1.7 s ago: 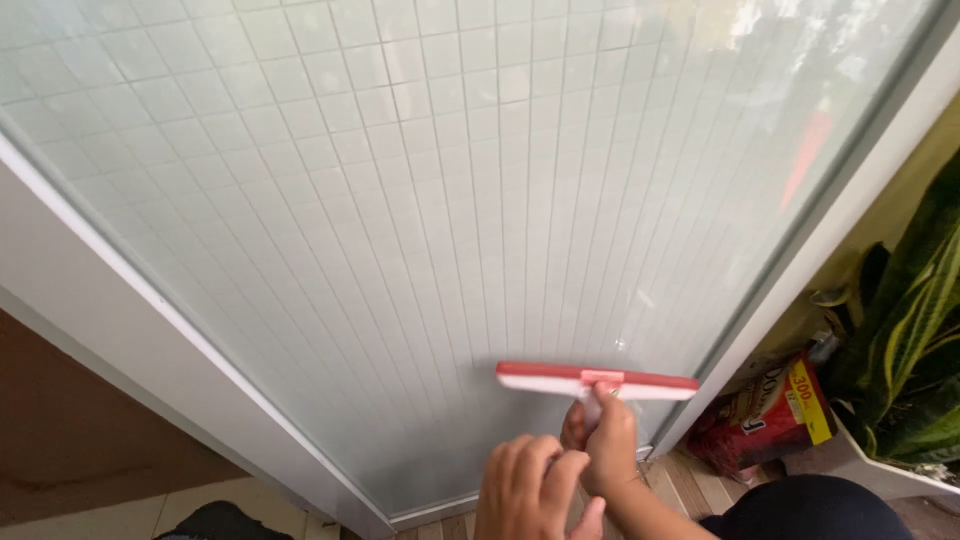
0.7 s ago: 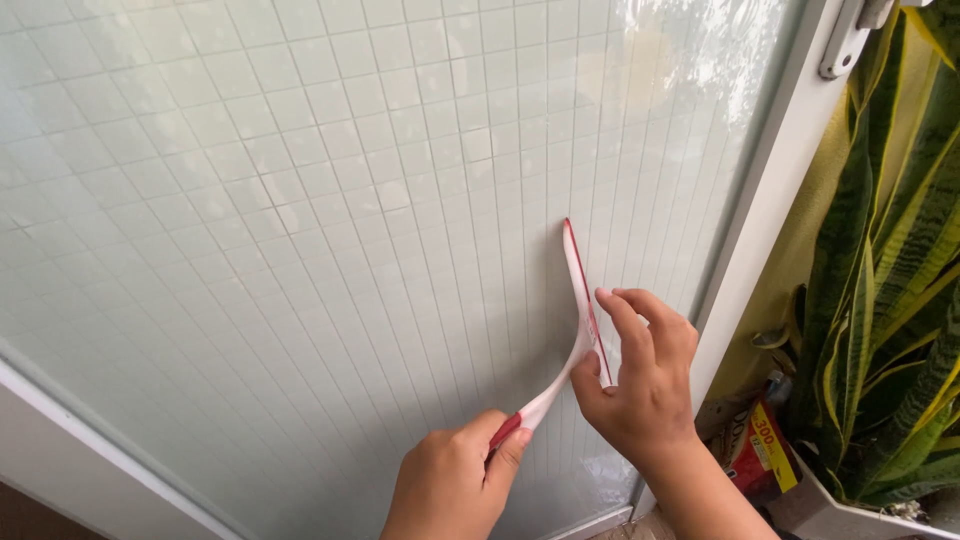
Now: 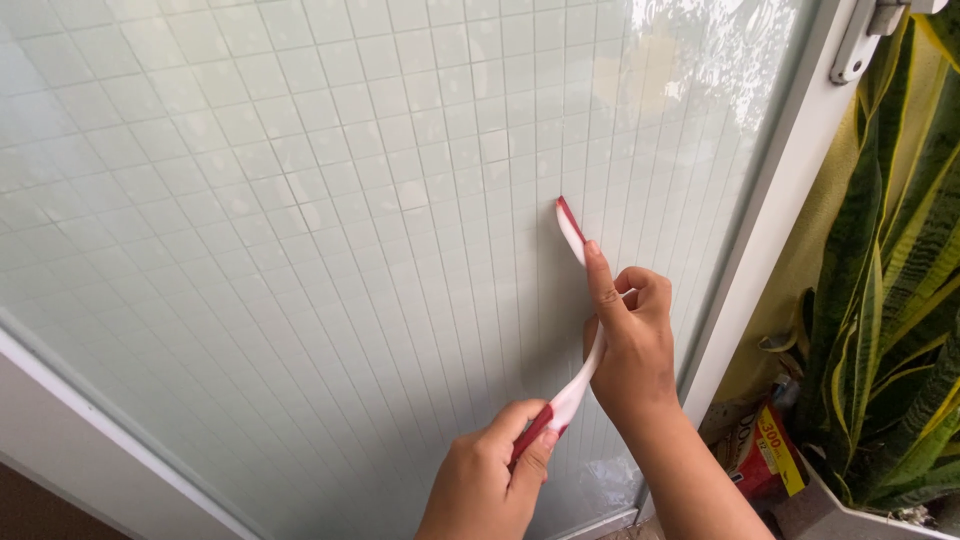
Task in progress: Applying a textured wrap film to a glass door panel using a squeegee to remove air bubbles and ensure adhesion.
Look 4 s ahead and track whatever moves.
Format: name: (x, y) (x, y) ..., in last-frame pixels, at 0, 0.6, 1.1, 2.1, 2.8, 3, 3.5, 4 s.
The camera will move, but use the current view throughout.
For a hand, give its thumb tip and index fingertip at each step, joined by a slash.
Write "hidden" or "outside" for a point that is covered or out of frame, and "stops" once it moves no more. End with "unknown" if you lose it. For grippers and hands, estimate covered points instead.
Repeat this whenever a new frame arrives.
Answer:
red and white squeegee: (600, 333) (596, 341) (590, 354) (583, 294) (589, 288) (584, 291) (583, 297) (582, 303)
left hand: (548, 429)/(553, 420) (543, 447)/(553, 441) (544, 455)/(550, 459) (464, 429)/(475, 414) (357, 424)/(307, 394) (396, 434)/(315, 393) (410, 447)/(328, 402) (411, 446)/(330, 404)
right hand: (611, 319)/(590, 256) (609, 320)/(577, 268) (599, 322)/(567, 279) (552, 292)/(569, 250) (553, 258)/(559, 254) (552, 262)/(557, 259) (553, 271)/(557, 266) (555, 282)/(557, 275)

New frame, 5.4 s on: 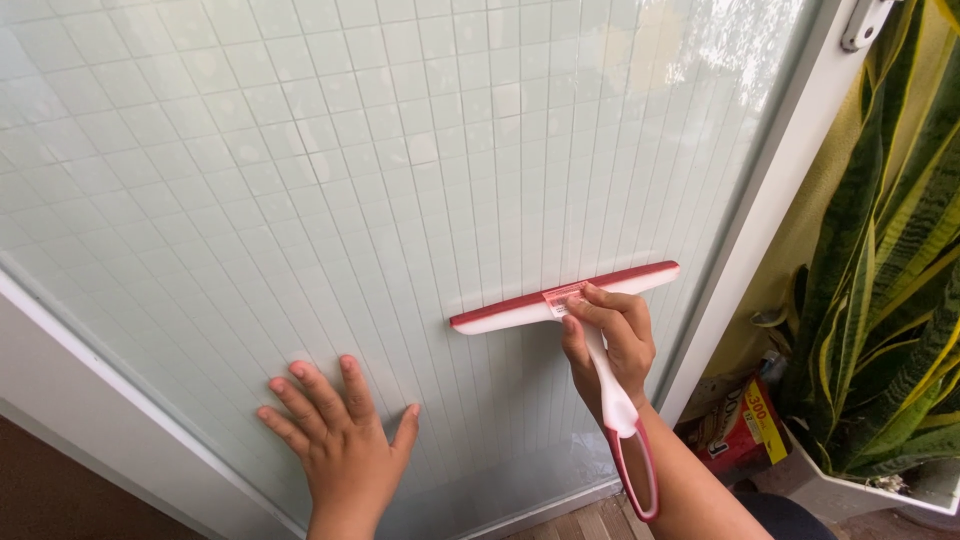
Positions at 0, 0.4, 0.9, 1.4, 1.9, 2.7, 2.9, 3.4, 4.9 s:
red and white squeegee: (588, 328) (587, 364) (584, 382) (583, 387) (580, 454) (595, 463) (595, 441) (609, 466) (587, 468)
left hand: (419, 407)/(342, 365) (420, 408)/(344, 366) (422, 405)/(345, 367) (425, 407)/(348, 372) (427, 406)/(351, 371) (442, 422)/(378, 392) (442, 423)/(379, 393) (443, 423)/(382, 390) (435, 426)/(377, 385)
right hand: (570, 316)/(572, 307) (571, 341)/(571, 335) (569, 369)/(574, 356) (569, 376)/(574, 363) (552, 450)/(563, 435) (580, 455)/(584, 451) (577, 435)/(585, 436) (589, 467)/(603, 451) (578, 466)/(577, 459)

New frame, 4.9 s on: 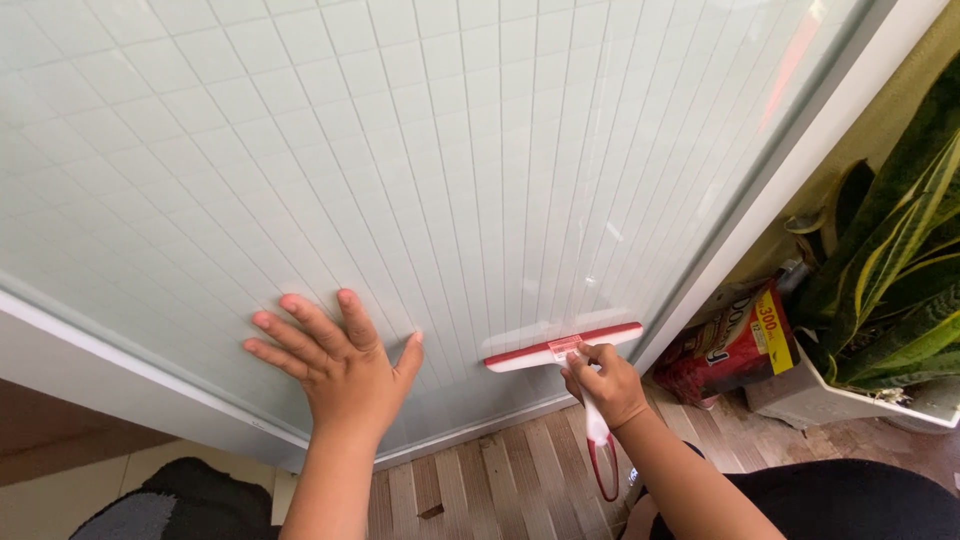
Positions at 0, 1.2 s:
red and white squeegee: (579, 370) (594, 395)
right hand: (570, 369)/(569, 362) (568, 401)/(580, 396)

